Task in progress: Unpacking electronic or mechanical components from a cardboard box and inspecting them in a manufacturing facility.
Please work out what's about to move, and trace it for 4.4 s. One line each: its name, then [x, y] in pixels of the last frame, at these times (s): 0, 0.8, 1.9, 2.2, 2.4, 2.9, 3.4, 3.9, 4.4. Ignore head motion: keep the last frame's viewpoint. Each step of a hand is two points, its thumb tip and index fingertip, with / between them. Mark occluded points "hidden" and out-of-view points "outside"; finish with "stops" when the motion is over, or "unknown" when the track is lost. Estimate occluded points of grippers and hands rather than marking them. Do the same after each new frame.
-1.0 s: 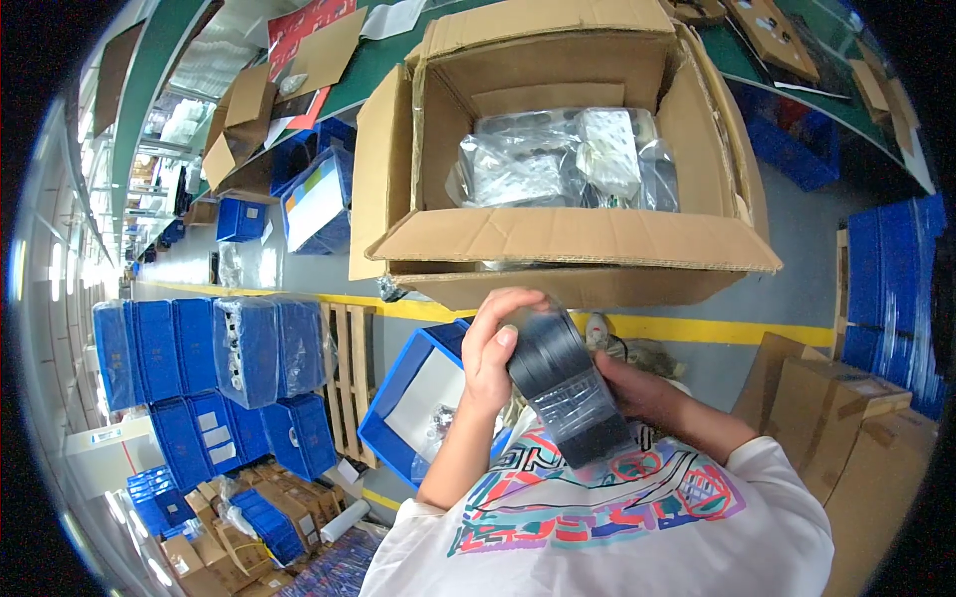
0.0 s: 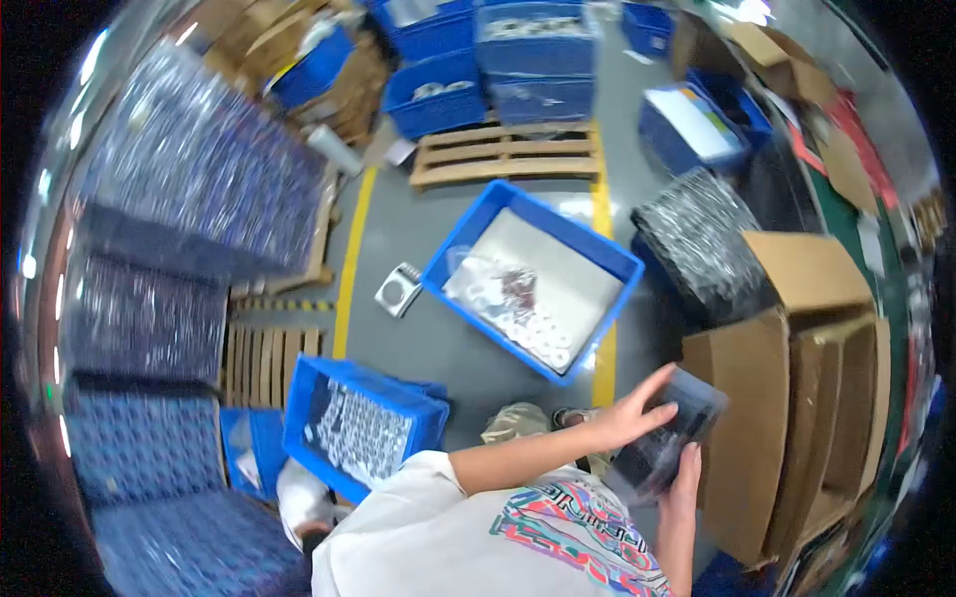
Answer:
plastic-wrapped pack of dark oval parts: [668, 433] [375, 419] [329, 320] [266, 302] [258, 302] [267, 317] [333, 234] [381, 186] [398, 173]
left hand: [673, 411]/[671, 367] [358, 393]/[382, 378] [306, 323]/[325, 311] [245, 310]/[266, 289] [242, 313]/[256, 290] [252, 332]/[263, 320] [327, 250]/[325, 259] [384, 206]/[375, 209] [400, 193]/[388, 197]
right hand: [691, 443]/[678, 422] [577, 436]/[581, 431] [483, 316]/[490, 320] [410, 263]/[414, 262] [429, 259]/[435, 258] [417, 180]/[420, 181] [347, 169]/[350, 175] [372, 172]/[377, 175] [384, 165]/[385, 173]

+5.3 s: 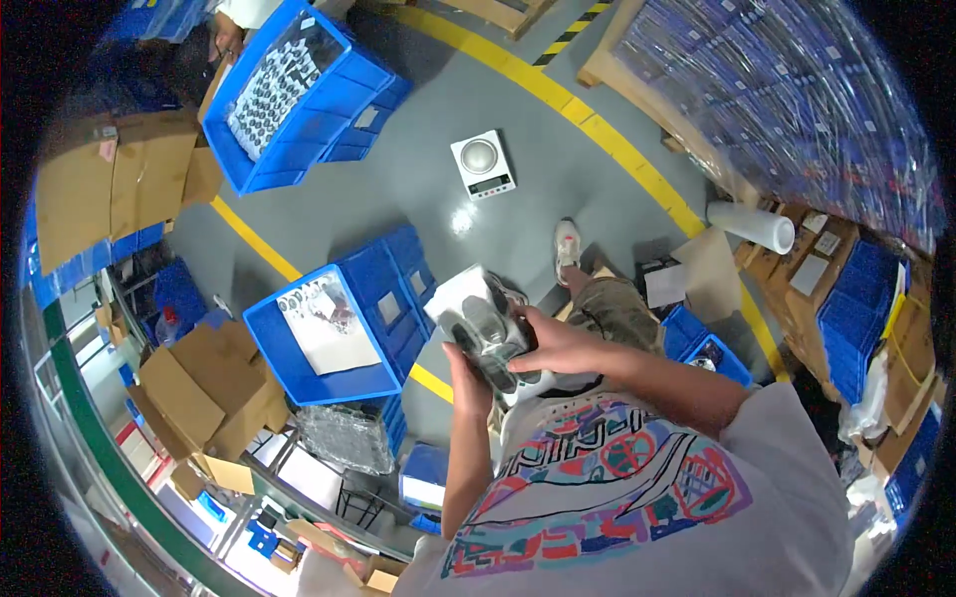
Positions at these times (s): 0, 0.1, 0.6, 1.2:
plastic-wrapped pack of dark oval parts: [487, 333] [486, 330] [475, 340] [492, 301]
left hand: [442, 339]/[473, 317] [450, 336]/[475, 318] [436, 332]/[463, 317] [465, 301]/[479, 299]
right hand: [508, 368]/[513, 310] [509, 372]/[517, 307] [509, 321]/[504, 310] [539, 247]/[537, 239]

